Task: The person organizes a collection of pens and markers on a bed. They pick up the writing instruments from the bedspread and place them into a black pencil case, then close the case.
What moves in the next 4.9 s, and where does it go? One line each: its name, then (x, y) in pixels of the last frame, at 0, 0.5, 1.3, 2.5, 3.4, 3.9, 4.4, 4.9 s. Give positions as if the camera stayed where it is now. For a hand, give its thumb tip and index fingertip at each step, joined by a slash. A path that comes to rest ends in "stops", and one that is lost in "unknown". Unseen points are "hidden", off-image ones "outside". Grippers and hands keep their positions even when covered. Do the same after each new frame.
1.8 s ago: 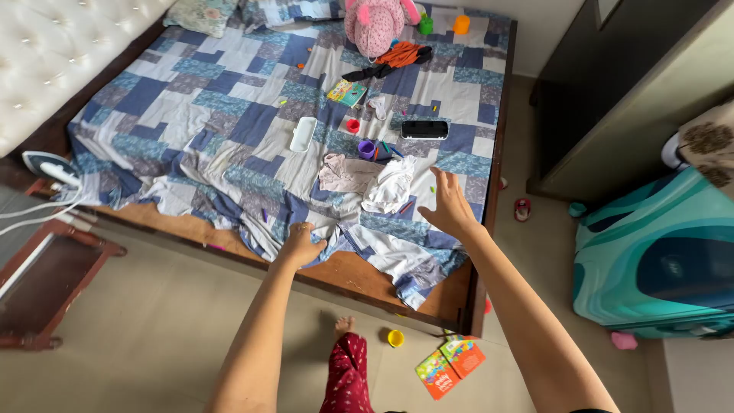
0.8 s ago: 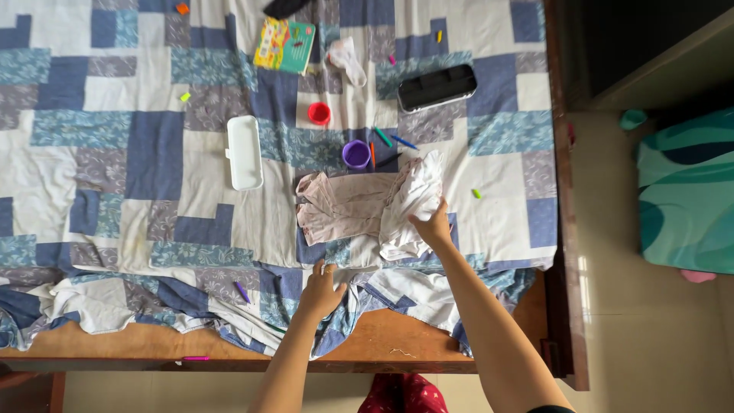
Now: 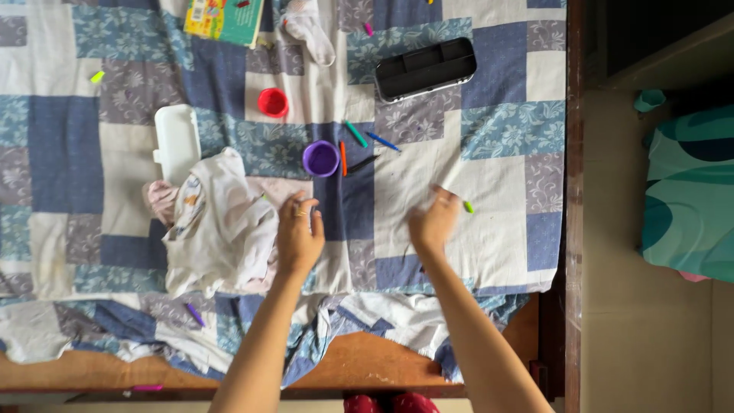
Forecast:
blue pen: (383, 141) (354, 129) (375, 142) (371, 136) (390, 60) stops
lime green pen cap: (468, 206) (416, 157) (386, 132) (394, 122) (411, 56) stops
orange pen: (343, 158) (343, 158) (343, 158) (343, 158) (343, 158) (343, 158) (325, 131) (304, 106)
teal pen: (356, 134) (356, 134) (356, 134) (356, 134) (356, 134) (356, 134) (356, 134) (337, 116)
dark red pen: (402, 210) (402, 210) (402, 210) (402, 210) (402, 210) (402, 210) (392, 205) (329, 80)
left hand: (317, 212)/(314, 200) (348, 125)/(350, 116) (363, 129)/(370, 122) (370, 136)/(364, 112) (348, 147)/(343, 135) (339, 152)/(334, 144) (326, 142)/(324, 133) (302, 111)/(294, 108)
right hand: (421, 212)/(435, 191) (417, 164)/(418, 160) (389, 139)/(389, 132) (383, 121)/(382, 127) (407, 92)/(443, 72) (408, 142)/(423, 165) (389, 220)/(401, 205) (340, 104)/(343, 105)

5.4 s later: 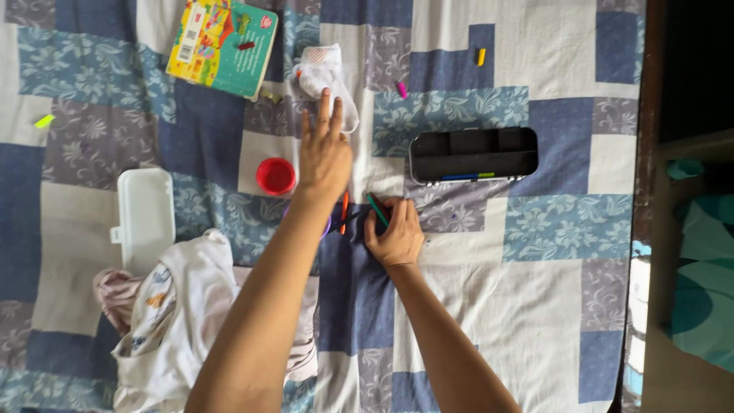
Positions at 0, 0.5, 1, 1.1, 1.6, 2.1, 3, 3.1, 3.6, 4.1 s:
orange pen: (344, 212) (344, 212) (344, 212) (344, 212) (336, 204) (337, 205) (359, 225) (361, 226) (383, 222) (455, 167)
orange pen cap: hidden (291, 116) hidden hidden hidden (309, 228) (350, 221) (350, 220) hidden hidden
teal pen: (377, 210) (384, 197) (385, 198) (385, 200) (390, 209) (386, 210) stops
dark red pen: (394, 216) (392, 206) (389, 198) (390, 199) (396, 207) (391, 207) (391, 207) (391, 207) (391, 207) (389, 200)
black pen: (350, 218) hidden hidden hidden (323, 208) stops
small white sock: (323, 78) (274, 144) (258, 156) stops
left hand: (344, 142)/(339, 137) (245, 147)/(233, 136) (298, 131)/(301, 124) (315, 136)/(311, 132) (340, 229)/(334, 229) (305, 231)/(310, 221) (340, 212)/(348, 211) (340, 211)/(348, 211) (376, 213)/(384, 211) (396, 217)/(376, 206)
right hand: (375, 210)/(388, 205) (381, 199)/(390, 204) (380, 199)/(390, 202) (379, 200)/(391, 200) (384, 206)/(405, 201) (326, 214)/(338, 192) (370, 237)/(366, 226) (372, 236)/(368, 227) (390, 227)/(380, 230) (469, 173)/(467, 162)

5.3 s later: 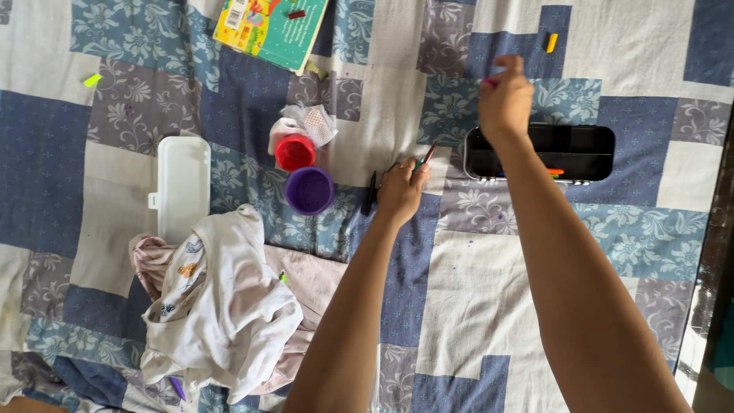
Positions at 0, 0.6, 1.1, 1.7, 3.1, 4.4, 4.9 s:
teal pen: (417, 168) (418, 170) (416, 169) (397, 170) (402, 217) (405, 230) (413, 229)
magenta pen cap: (490, 83) hidden hidden hidden (419, 206) hidden (438, 228)
dark red pen: (428, 156) (432, 156) (430, 153) (400, 161) (424, 224) stops
yellow pen cap: (552, 42) (557, 48) hidden hidden (400, 197) stops
left hand: (426, 164)/(422, 173) (427, 168)/(422, 175) (428, 165)/(423, 173) (409, 169)/(407, 172) (399, 216)/(406, 215) (403, 222)/(409, 223) (414, 225)/(405, 209)
right hand: (488, 86)/(491, 71) (547, 61)/(558, 38) (538, 69)/(539, 67) (440, 134)/(433, 127) (427, 207)/(424, 199) (411, 224)/(410, 219) (433, 226)/(432, 218)

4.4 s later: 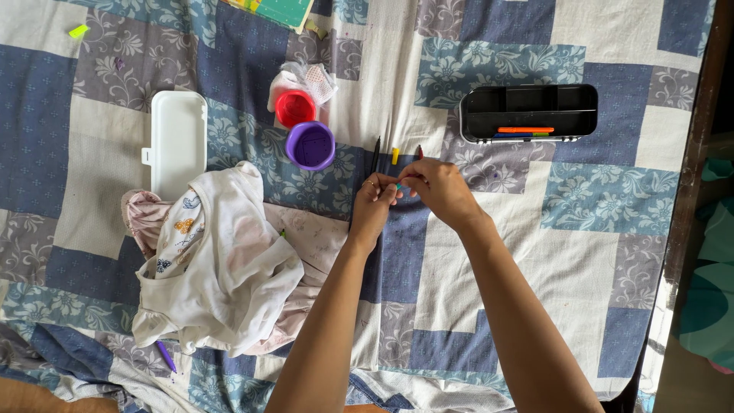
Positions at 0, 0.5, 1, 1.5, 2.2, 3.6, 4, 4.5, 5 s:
teal pen: (399, 187) (405, 185) (487, 119) stops
magenta pen cap: hidden (429, 181) (513, 120) stops
dark red pen: (419, 154) (419, 154) (419, 154) (430, 151) (423, 159) (416, 173) (439, 163) (503, 123) (503, 123)
yellow pen cap: (395, 156) (395, 156) (395, 156) (397, 146) (405, 158) hidden (424, 157) (481, 125) (481, 125)
black pen: (375, 156) (375, 156) (375, 156) (375, 156) (375, 156) (375, 156) (375, 156) (381, 150) (453, 139)
left hand: (395, 184)/(401, 185) (406, 185)/(396, 171) (406, 189)/(394, 173) (398, 149)/(393, 142) (401, 160)/(405, 155) (404, 169)/(405, 173) (401, 161)/(383, 135) (387, 156)/(378, 147) (452, 145)/(448, 136)
right hand: (404, 181)/(403, 177) (425, 182)/(424, 174) (498, 130)/(506, 119) (422, 162)/(421, 151) (418, 164)/(417, 158) (414, 160)/(421, 183) (442, 157)/(437, 165) (527, 118)/(566, 110) (490, 161)/(510, 155)

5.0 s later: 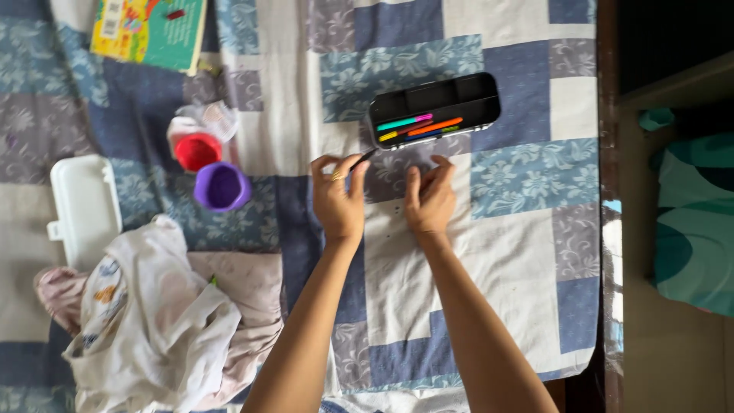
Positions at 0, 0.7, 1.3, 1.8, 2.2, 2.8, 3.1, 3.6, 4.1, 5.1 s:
white printed baby garment: (149, 319) (149, 319) (149, 319) (149, 319) (149, 319) (149, 319) (144, 336) (161, 339) (157, 347) (172, 359)
black pencil case: (435, 111) (435, 111) (435, 111) (435, 111) (430, 121) (407, 145) (375, 170) (334, 228) (331, 221) outside
black pen: (362, 159) (410, 144) (436, 136) (436, 136) (436, 136) hidden hidden hidden hidden hidden
small red cup: (197, 151) (197, 151) (210, 159) (202, 167) stops
purple cup: (221, 187) (221, 187) (241, 190) (245, 211) stops
lime green pen: (213, 280) (213, 280) (213, 280) (213, 280) (213, 280) (213, 280) (213, 280) (230, 286) (235, 280) (194, 359)
left hand: (365, 164)/(359, 156) (401, 138)/(383, 113) (262, 195)/(239, 164) (373, 257)/(346, 180) (377, 263)/(349, 181) (335, 237)/(314, 201) (201, 276)/(124, 268) (220, 305)/(216, 282) (240, 290)/(231, 281) (202, 372)/(193, 366)
right hand: (413, 168)/(433, 158) (408, 175)/(422, 166) (399, 179)/(397, 170) (392, 183)/(394, 167) (402, 140)/(402, 144) (400, 169)/(401, 164) (383, 193)/(385, 188) (351, 245)/(353, 238) (356, 237)/(356, 229) (80, 360)/(83, 353)

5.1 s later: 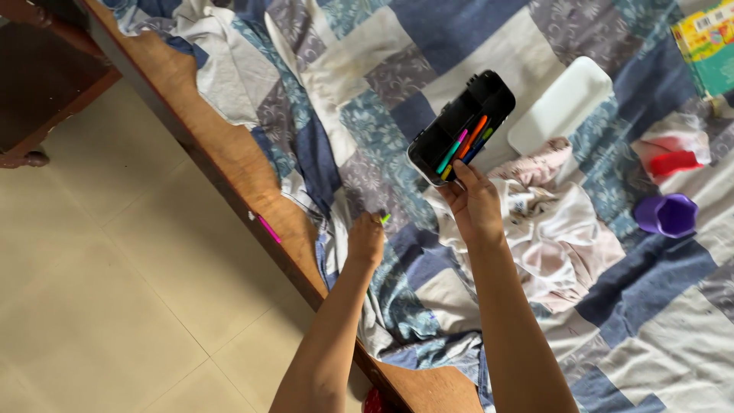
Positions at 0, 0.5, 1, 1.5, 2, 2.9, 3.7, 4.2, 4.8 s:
teal pen: (448, 156) (448, 156) (448, 156) (448, 156) (448, 156) (448, 156) (435, 134) (441, 114) (450, 82)
magenta pen cap: (462, 135) (462, 135) (462, 135) (462, 135) (462, 135) hidden hidden (500, 107) hidden
lime green pen: (385, 218) (307, 214) (235, 227) (260, 212) (363, 165) (389, 144) (401, 135) (414, 143) (415, 82)
purple pen: (331, 213) (310, 212) (256, 215) (285, 204) (387, 164) (396, 152) (416, 141) (433, 148) (434, 87)
magenta pen: (268, 228) (268, 228) (281, 219) (322, 223) (471, 176) (457, 142) (464, 137) (530, 109) (519, 102)
left hand: (375, 230)/(375, 220) (314, 228)/(311, 219) (267, 227)/(251, 233) (293, 220)/(273, 221) (383, 184)/(371, 178) (402, 162)/(394, 159) (422, 158)/(405, 149) (433, 162)/(422, 161) (455, 107)/(422, 97)
right hand: (461, 165)/(453, 160) (409, 184)/(423, 187) (298, 234)/(304, 223) (328, 237)/(328, 237) (446, 178)/(454, 172) (423, 163)/(441, 155) (426, 155)/(434, 148) (501, 119)/(485, 122) (456, 119)/(464, 119)

